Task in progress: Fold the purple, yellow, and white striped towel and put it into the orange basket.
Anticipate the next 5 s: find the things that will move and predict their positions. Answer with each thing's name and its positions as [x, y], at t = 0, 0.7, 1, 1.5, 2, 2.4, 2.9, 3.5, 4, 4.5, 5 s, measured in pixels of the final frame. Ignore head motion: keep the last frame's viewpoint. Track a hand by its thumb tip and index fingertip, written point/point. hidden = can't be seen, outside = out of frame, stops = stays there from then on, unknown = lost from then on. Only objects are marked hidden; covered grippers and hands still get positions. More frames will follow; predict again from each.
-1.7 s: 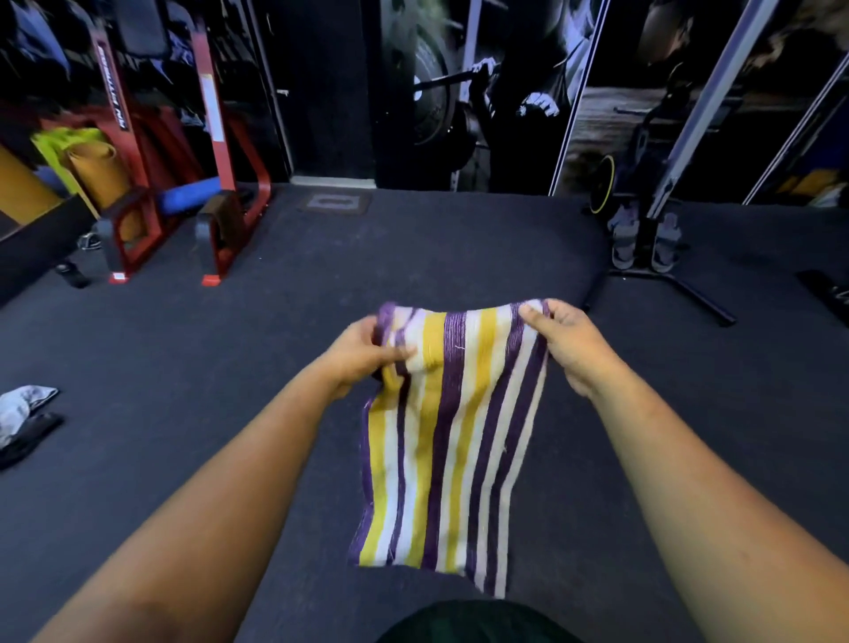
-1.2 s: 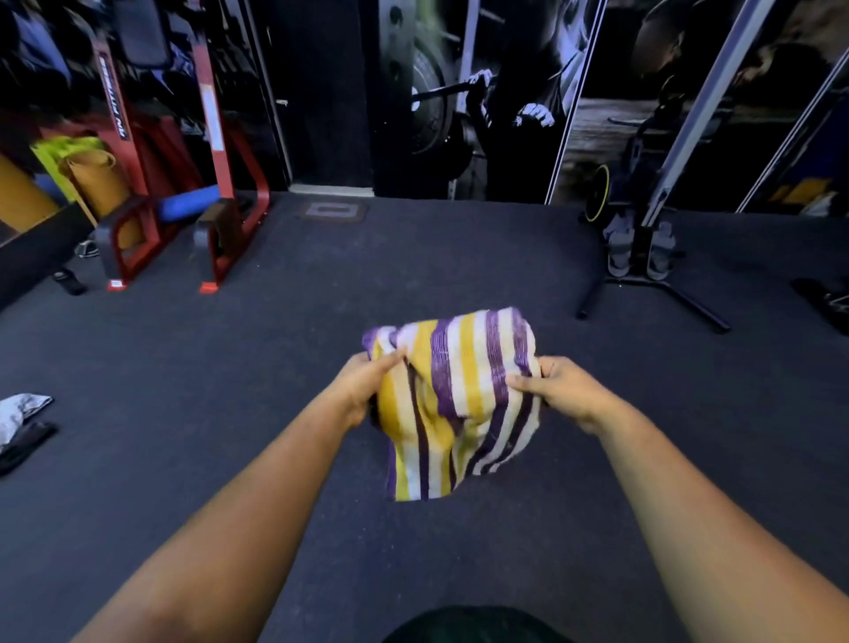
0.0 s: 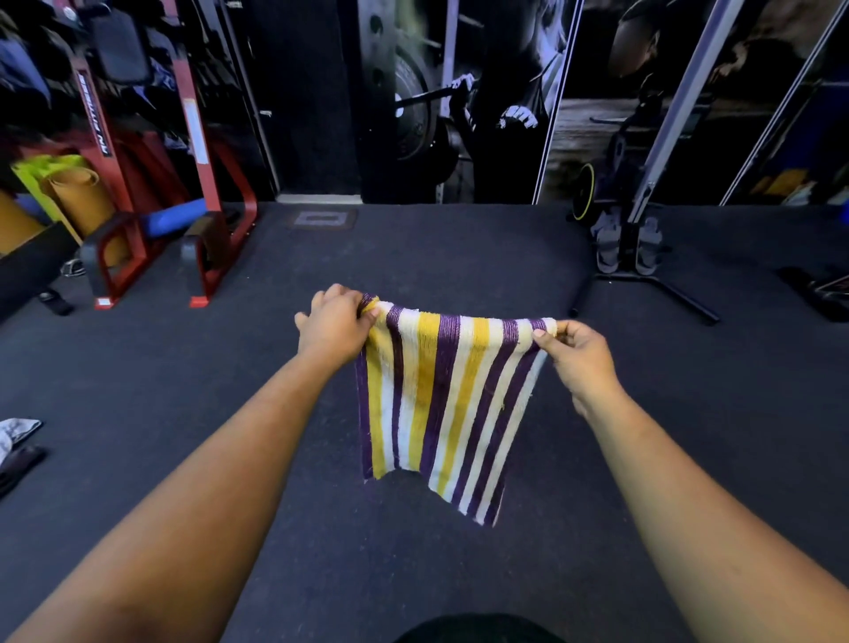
purple, yellow and white striped towel: [444, 402] [446, 363] [463, 353] [461, 410] [451, 437] [467, 384] [468, 379] [500, 336] [508, 346] [450, 336] [454, 280]
left hand: [374, 308]/[364, 313] [363, 263]/[335, 254] [416, 323]/[416, 306] [401, 369]/[408, 366] [391, 362]/[371, 374] [401, 358]/[380, 303] [413, 327]/[403, 298] [415, 266]/[423, 270] [428, 295]/[431, 302] [439, 300]/[434, 302] [425, 255]/[428, 264]
right hand: [537, 331]/[538, 330] [556, 270]/[576, 263] [584, 223]/[584, 221] [542, 339]/[534, 336] [518, 375]/[542, 360] [544, 370]/[542, 323] [540, 359]/[546, 305] [591, 285]/[588, 276] [579, 287]/[577, 293] [460, 336]/[440, 319] [487, 298]/[457, 316]

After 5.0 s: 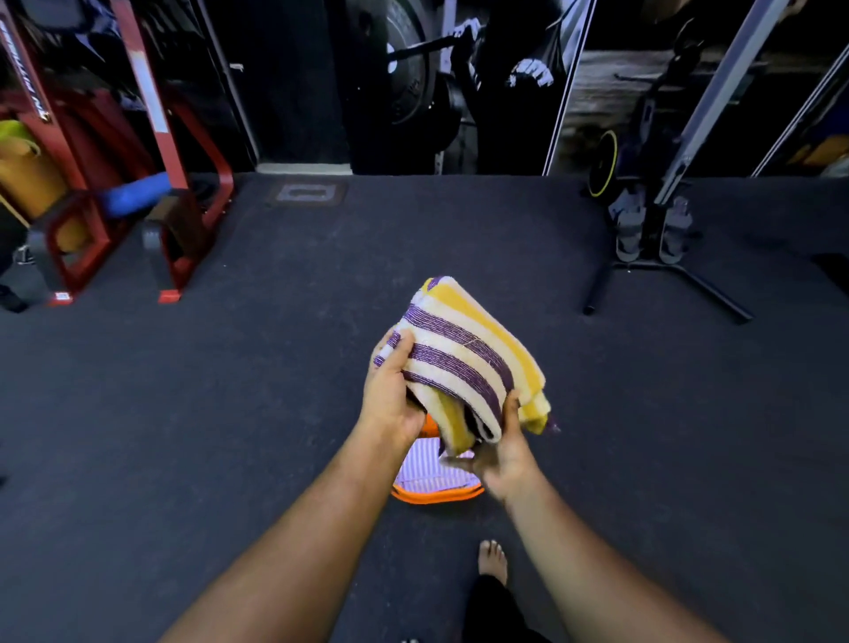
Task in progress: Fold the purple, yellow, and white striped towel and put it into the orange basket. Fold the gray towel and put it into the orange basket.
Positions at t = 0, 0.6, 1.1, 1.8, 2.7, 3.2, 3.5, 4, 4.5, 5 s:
purple, yellow and white striped towel: [462, 361] [452, 405] [436, 454] [437, 457] [437, 457] [437, 457] [437, 457] hidden hidden hidden
left hand: [419, 335]/[424, 337] [416, 399]/[409, 409] [406, 465]/[396, 449] [430, 471]/[416, 452] [430, 467]/[417, 453] [417, 484]/[385, 473] [343, 542]/[295, 537] outside outside unknown
right hand: [509, 387]/[465, 400] [479, 397]/[485, 396] [458, 452]/[466, 453] [448, 458]/[468, 446] [440, 469]/[443, 447] [427, 467]/[431, 440] [358, 517]/[350, 477] outside outside unknown

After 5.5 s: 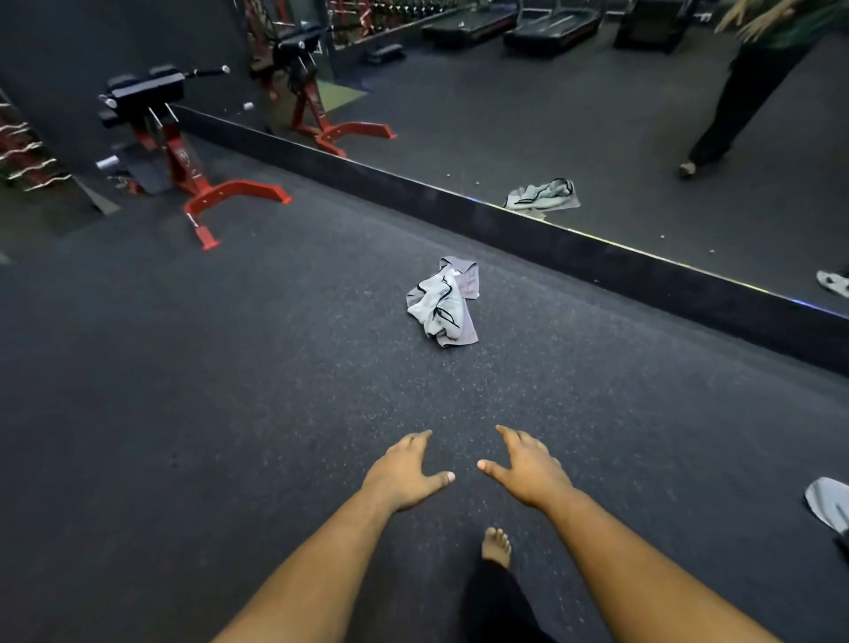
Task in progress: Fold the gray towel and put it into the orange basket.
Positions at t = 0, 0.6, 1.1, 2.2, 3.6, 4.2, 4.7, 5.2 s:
gray towel with black trim: [439, 305] [439, 305] [439, 305] [441, 275] outside outside hidden hidden
left hand: [453, 465]/[424, 421] [436, 313]/[417, 299] [423, 261]/[411, 259] [432, 285]/[424, 285] [360, 615]/[442, 626] outside unknown
right hand: [478, 452]/[500, 417] [461, 306]/[476, 292] [439, 258]/[453, 256] [451, 290]/[453, 293] outside unknown

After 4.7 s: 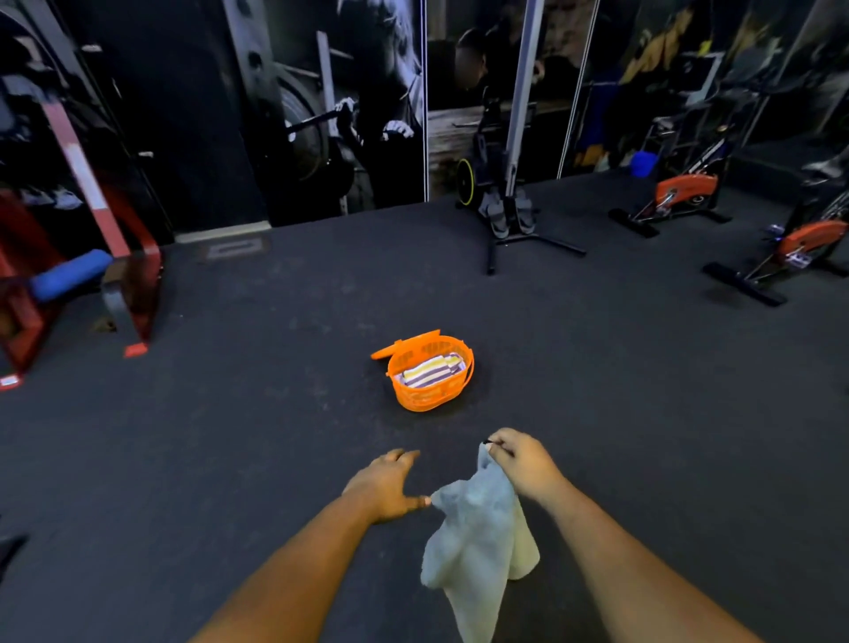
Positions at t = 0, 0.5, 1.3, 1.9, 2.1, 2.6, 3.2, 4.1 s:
gray towel with black trim: [478, 537] [496, 338] [503, 222] [509, 193] [510, 191] [496, 198] [453, 220] [480, 218]
left hand: [430, 497]/[415, 443] [458, 324]/[462, 329] [464, 252]/[469, 249] [467, 238]/[443, 226] [466, 205]/[455, 209] [465, 219]/[449, 209] [397, 226]/[401, 228] [429, 229]/[423, 231]
right hand: [488, 449]/[488, 457] [479, 334]/[490, 336] [485, 248]/[489, 237] [478, 215]/[478, 211] [467, 206]/[462, 202] [466, 216]/[473, 217] [497, 231]/[491, 229] [475, 227]/[473, 231]

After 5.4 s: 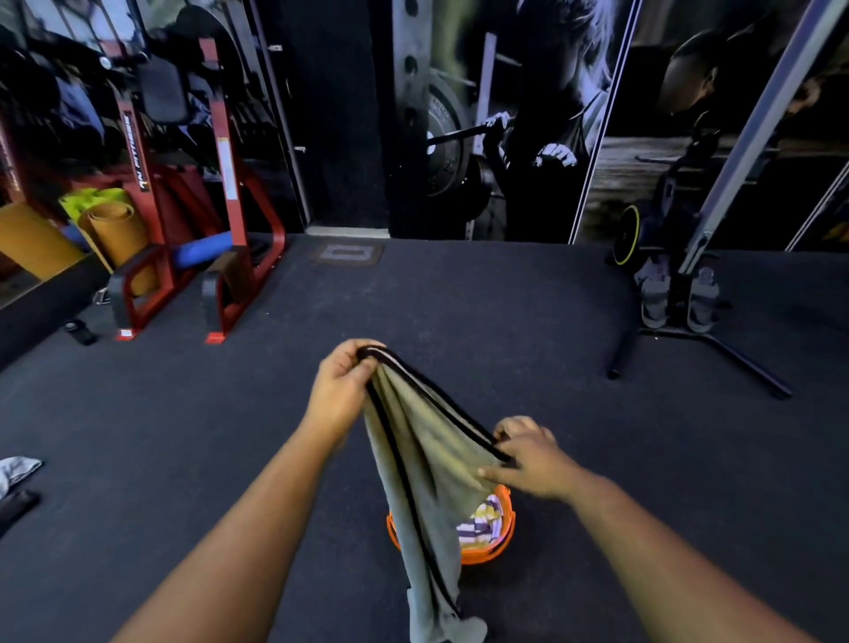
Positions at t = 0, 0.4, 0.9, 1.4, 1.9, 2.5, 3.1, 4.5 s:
gray towel with black trim: [431, 477] [448, 431] [456, 420] [457, 394] [470, 491] [490, 443] [476, 476] [446, 470]
left hand: [373, 367]/[387, 352] [346, 319]/[353, 319] [451, 339]/[447, 324] [373, 288]/[417, 291] [446, 414]/[456, 410] [460, 409]/[476, 421] [413, 392]/[444, 406] [400, 394]/[400, 411]
right hand: [476, 474]/[500, 470] [535, 325]/[547, 335] [540, 273]/[559, 250] [477, 377]/[465, 380] [487, 391]/[475, 374] [515, 378]/[500, 371] [536, 377]/[527, 360] [493, 427]/[498, 409]

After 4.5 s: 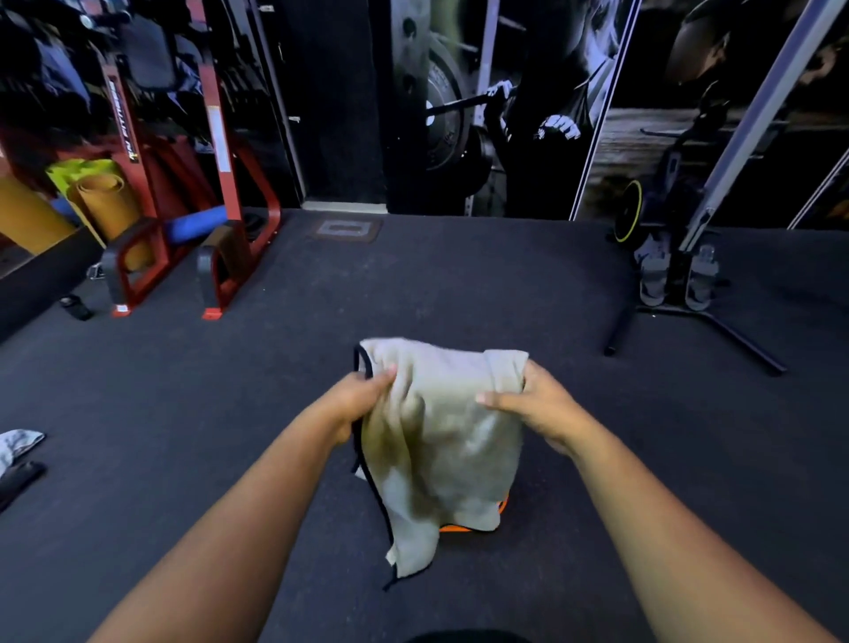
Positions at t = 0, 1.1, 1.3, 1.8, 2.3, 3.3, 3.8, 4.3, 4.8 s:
gray towel with black trim: [440, 437] [448, 425] [446, 418] [445, 421] [455, 430] [460, 385] [445, 397] [438, 452] [433, 440]
left hand: [395, 364]/[396, 380] [391, 359]/[384, 358] [372, 372]/[354, 363] [375, 358]/[368, 328] [368, 344]/[365, 341] [344, 286]/[334, 288] [383, 326]/[397, 337] [377, 388]/[377, 406] [383, 389]/[345, 361]
right hand: [488, 396]/[493, 378] [520, 355]/[524, 360] [525, 366]/[531, 364] [551, 343]/[552, 359] [530, 361]/[533, 336] [558, 294]/[575, 290] [525, 389]/[515, 390] [522, 412]/[518, 403] [530, 397]/[543, 374]

